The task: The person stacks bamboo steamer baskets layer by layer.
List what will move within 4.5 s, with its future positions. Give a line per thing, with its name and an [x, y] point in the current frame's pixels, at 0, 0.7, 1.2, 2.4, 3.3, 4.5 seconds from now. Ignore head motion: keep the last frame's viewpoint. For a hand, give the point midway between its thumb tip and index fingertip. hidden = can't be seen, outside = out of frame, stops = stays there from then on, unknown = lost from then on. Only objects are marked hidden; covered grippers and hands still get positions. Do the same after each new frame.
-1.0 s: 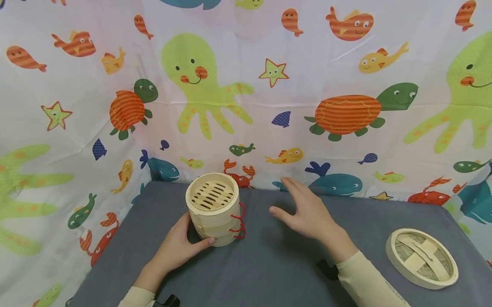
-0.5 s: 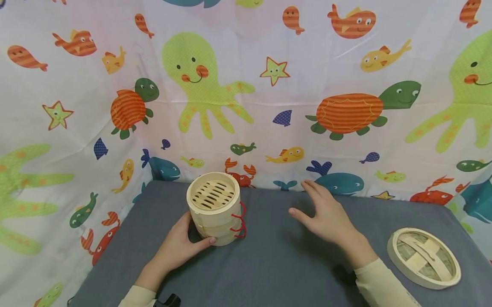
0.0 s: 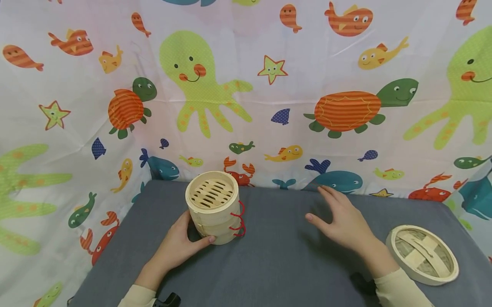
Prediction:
round woven bamboo steamer lid: [423, 254] [423, 254] [423, 254] [418, 252] [408, 251] [352, 229]
right hand: [313, 200] [343, 211] [372, 221] [407, 248] [400, 244] [346, 226]

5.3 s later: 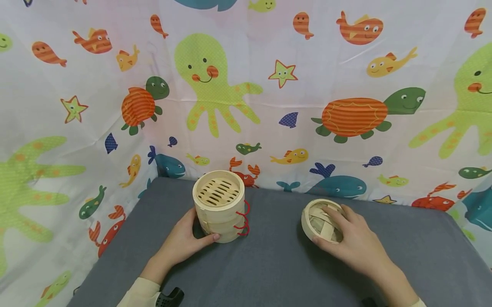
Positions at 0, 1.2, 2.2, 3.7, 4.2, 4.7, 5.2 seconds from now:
round woven bamboo steamer lid: [324, 223] [286, 198] [261, 186] [223, 184] [215, 184] stops
right hand: [318, 221] [282, 200] [257, 190] [220, 186] [211, 186] [210, 185] [221, 181]

